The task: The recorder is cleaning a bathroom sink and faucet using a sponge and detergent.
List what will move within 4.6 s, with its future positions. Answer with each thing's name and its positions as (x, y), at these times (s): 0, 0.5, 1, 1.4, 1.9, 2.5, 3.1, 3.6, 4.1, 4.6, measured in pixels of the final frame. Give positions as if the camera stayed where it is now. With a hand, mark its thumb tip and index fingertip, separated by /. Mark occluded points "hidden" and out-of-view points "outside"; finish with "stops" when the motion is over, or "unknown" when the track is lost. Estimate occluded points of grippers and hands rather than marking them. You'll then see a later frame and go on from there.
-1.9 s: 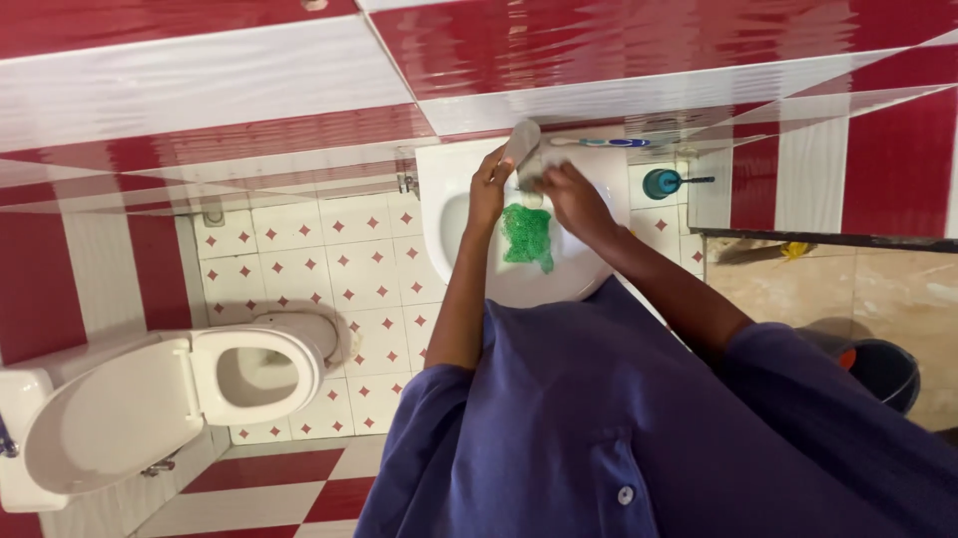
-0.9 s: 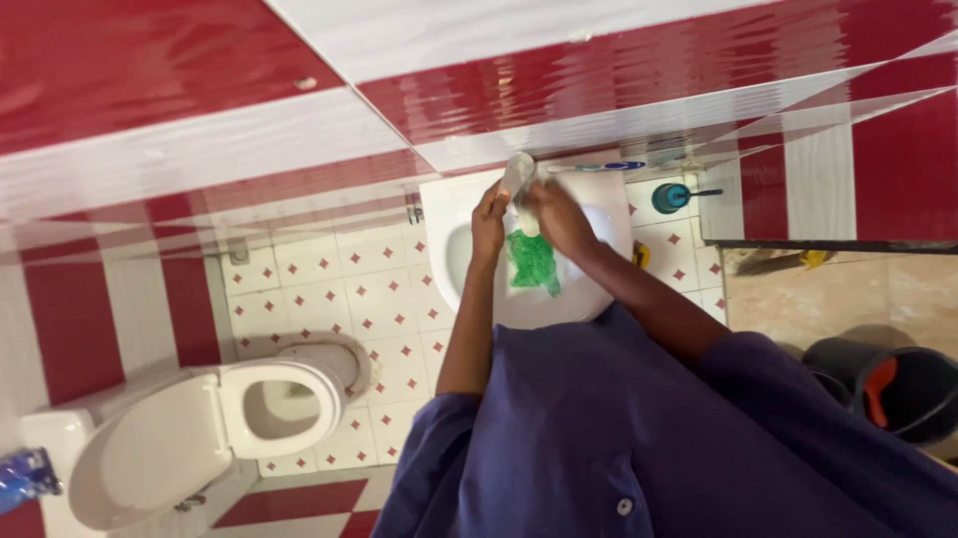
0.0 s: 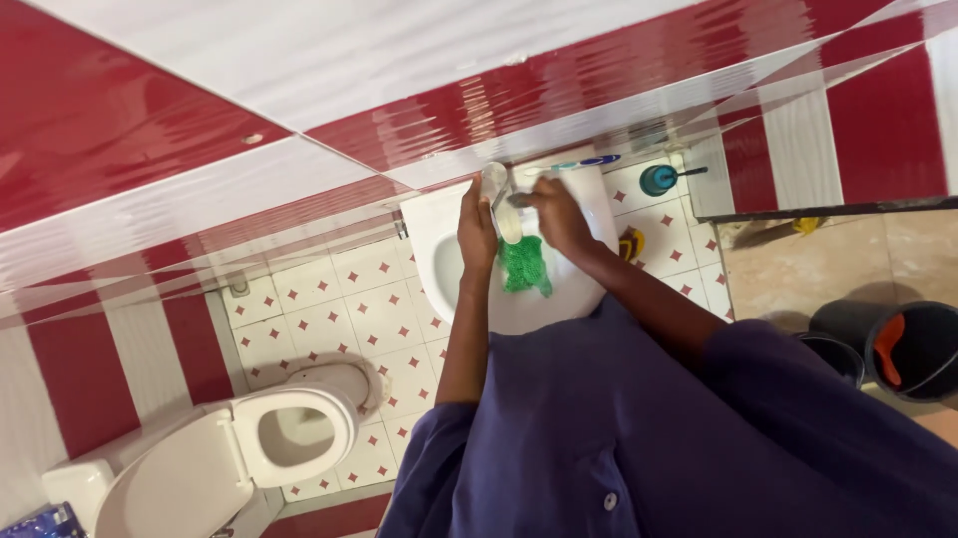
grey scouring pad: (521, 200) (536, 200) (530, 213) (528, 206) (526, 205) (528, 211) (524, 205) (517, 207) (513, 222) (520, 235)
right hand: (540, 209)/(521, 197) (536, 178)/(530, 169) (516, 184)/(521, 188) (516, 187)/(519, 192) (513, 181)/(520, 187) (514, 179)/(519, 175) (531, 208)/(525, 199) (518, 207)/(512, 199) (521, 229)/(512, 223) (533, 237)/(518, 231)

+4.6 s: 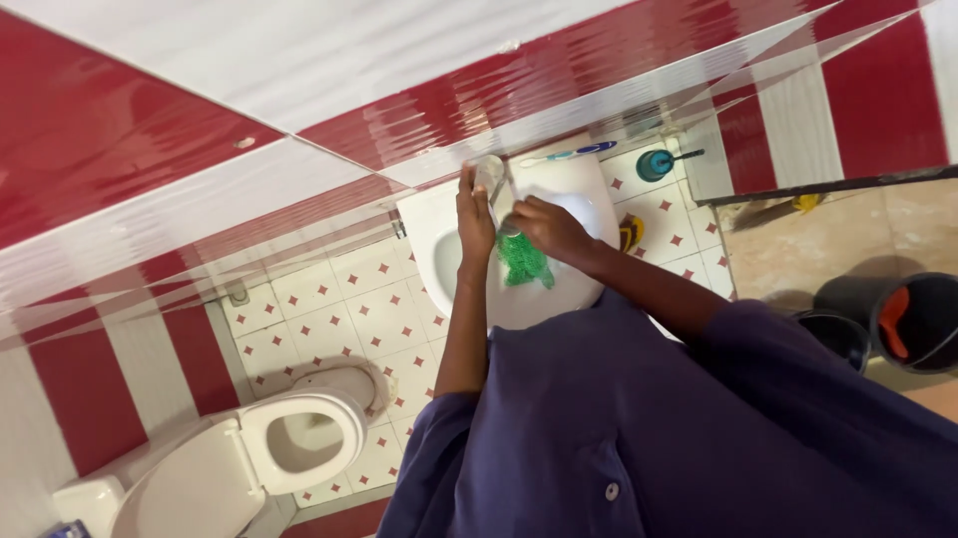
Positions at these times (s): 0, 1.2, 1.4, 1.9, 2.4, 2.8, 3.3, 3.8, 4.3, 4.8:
grey scouring pad: (512, 226) (496, 210) (495, 205) (518, 207) (522, 219) (505, 210) (529, 207) (529, 207) (515, 208) (510, 209)
left hand: (478, 186)/(464, 163) (492, 223)/(502, 222) (502, 221)/(489, 213) (519, 224)/(509, 200) (521, 208)/(493, 208) (496, 203)/(486, 201) (486, 197)/(484, 194) (489, 197)/(485, 195) (473, 201)/(471, 197) (470, 200)/(466, 194)
right hand: (525, 228)/(510, 222) (510, 219)/(507, 212) (511, 235)/(505, 213) (533, 238)/(521, 217) (549, 228)/(536, 210) (528, 226)/(518, 216) (514, 236)/(499, 215) (517, 237)/(503, 216) (506, 233)/(487, 207) (504, 235)/(483, 213)

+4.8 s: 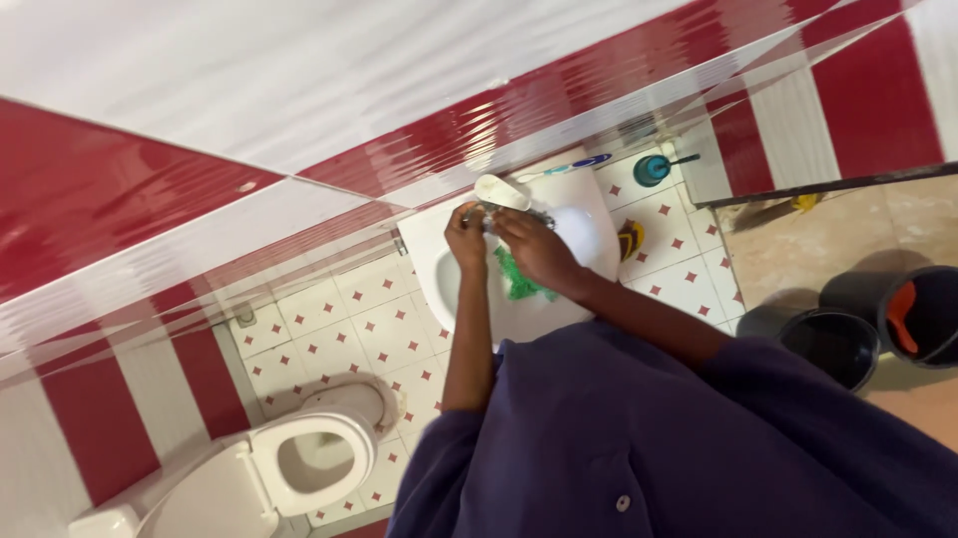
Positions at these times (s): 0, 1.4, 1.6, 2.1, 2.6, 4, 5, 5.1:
grey scouring pad: (521, 218) (529, 229) (537, 222) (536, 226) (524, 241) (520, 188) (516, 195) (523, 215)
faucet lever handle: (501, 191) (501, 191) (501, 191) (501, 191) (501, 191) (511, 213) (514, 211) (515, 206)
left hand: (480, 209)/(477, 204) (487, 221)/(482, 218) (489, 219)/(487, 218) (497, 211)/(495, 209) (513, 237)/(512, 233) (518, 234)/(526, 241) (524, 237)/(532, 246) (524, 239)/(531, 247)
right hand: (515, 244)/(495, 223) (520, 248)/(501, 228) (521, 252)/(503, 227) (529, 247)/(512, 226) (529, 269)/(522, 241) (530, 196)/(524, 187) (529, 209)/(528, 205) (531, 223)/(529, 215)

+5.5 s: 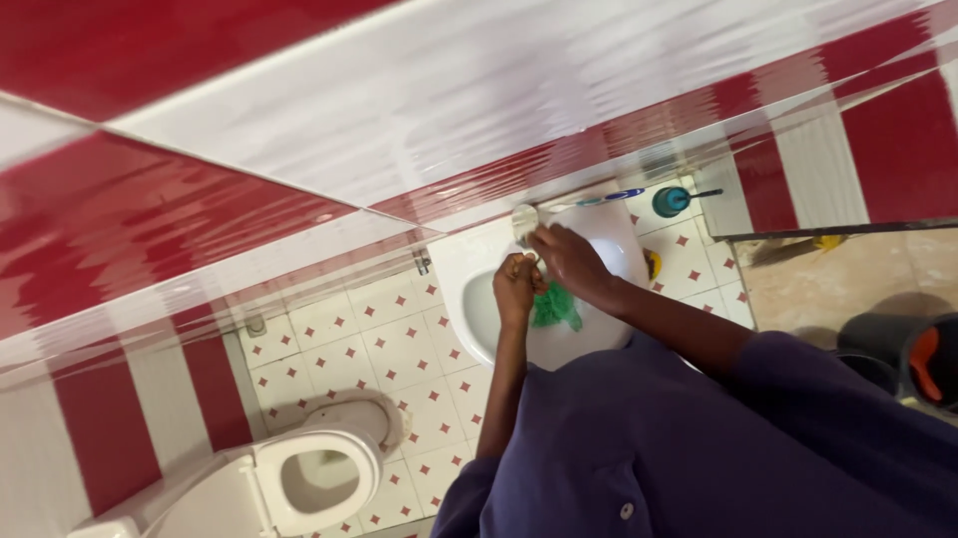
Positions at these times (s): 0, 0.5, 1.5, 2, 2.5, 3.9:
grey scouring pad: (530, 238) (521, 215) (533, 249) (572, 224) (560, 212) (567, 215)
left hand: (530, 255)/(537, 264) (527, 257)/(534, 268) (506, 247)/(521, 247) (535, 247)/(512, 234) (527, 248)/(507, 231) (527, 251)/(510, 231)
right hand: (543, 255)/(529, 238) (530, 226)/(524, 215) (547, 259)/(534, 244) (537, 243)/(523, 225) (534, 233)/(521, 217) (531, 230)/(519, 215)

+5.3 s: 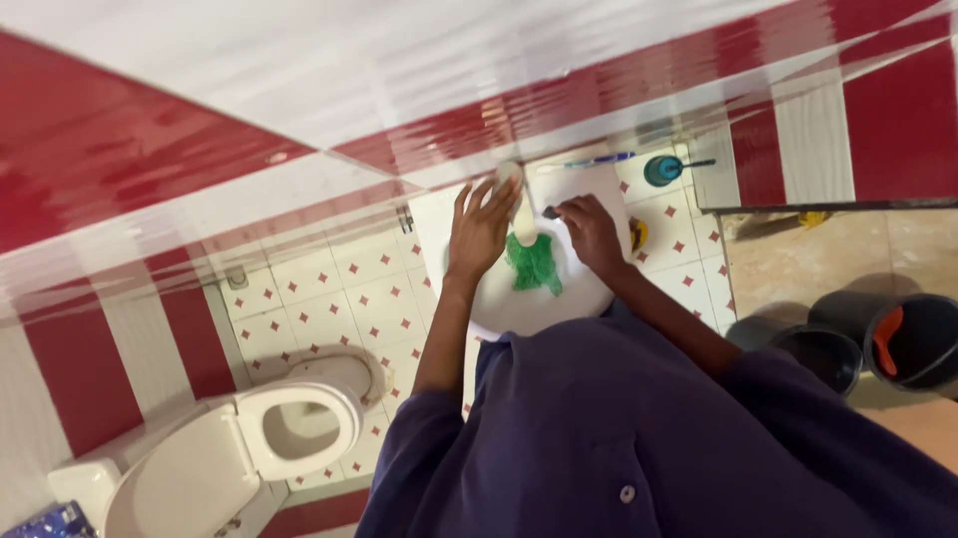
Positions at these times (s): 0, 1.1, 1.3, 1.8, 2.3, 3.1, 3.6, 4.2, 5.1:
grey scouring pad: (555, 212) (567, 223) (564, 221) (562, 223) (544, 216) (523, 218) (516, 213) (518, 237) (546, 254)
faucet lever handle: (507, 181) (514, 194) (511, 196) (499, 191) (505, 203) (507, 221) (509, 225) (510, 227) (507, 200)
left hand: (508, 214)/(516, 188) (487, 233)/(498, 211) (490, 235)/(490, 213) (497, 209)/(488, 201) (502, 219)/(491, 213) (529, 249)/(511, 227) (535, 251)/(517, 228) (532, 253)/(515, 232) (523, 235)/(510, 219)
right hand: (564, 220)/(557, 210) (541, 237)/(528, 223) (536, 237)/(523, 225) (537, 241)/(522, 233) (547, 219)/(544, 208) (521, 218)/(523, 210) (521, 212)/(517, 206) (510, 215)/(507, 209) (537, 222)/(535, 215)

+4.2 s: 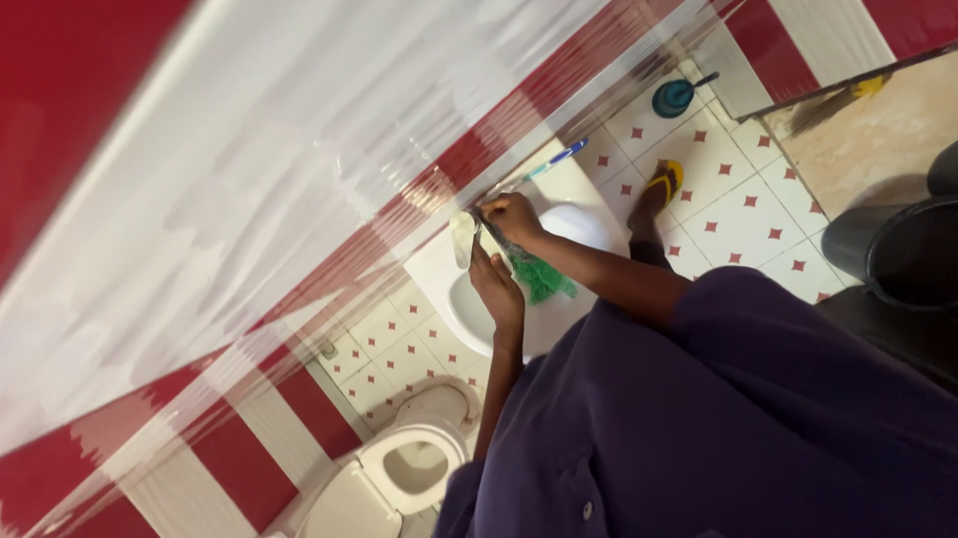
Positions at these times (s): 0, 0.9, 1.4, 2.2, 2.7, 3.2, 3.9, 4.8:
grey scouring pad: (501, 236) (532, 246) (522, 233) (479, 213) (477, 227) (483, 239) (571, 242) (536, 222)
faucet lever handle: (464, 238) (461, 212) (461, 212) (461, 212) (461, 212) (462, 206) (479, 214) (489, 183)
left hand: (494, 255)/(476, 239) (494, 237)/(481, 225) (499, 233)/(486, 226) (495, 233)/(509, 234) (498, 238)/(503, 235) (462, 239)/(467, 227) (519, 227)/(517, 222) (517, 240)/(525, 257)
right hand: (487, 218)/(484, 213) (513, 218)/(511, 212) (512, 212)/(510, 208) (493, 219)/(482, 216) (490, 234)/(480, 230) (500, 244)/(484, 241) (558, 213)/(554, 206) (554, 203)/(549, 199)

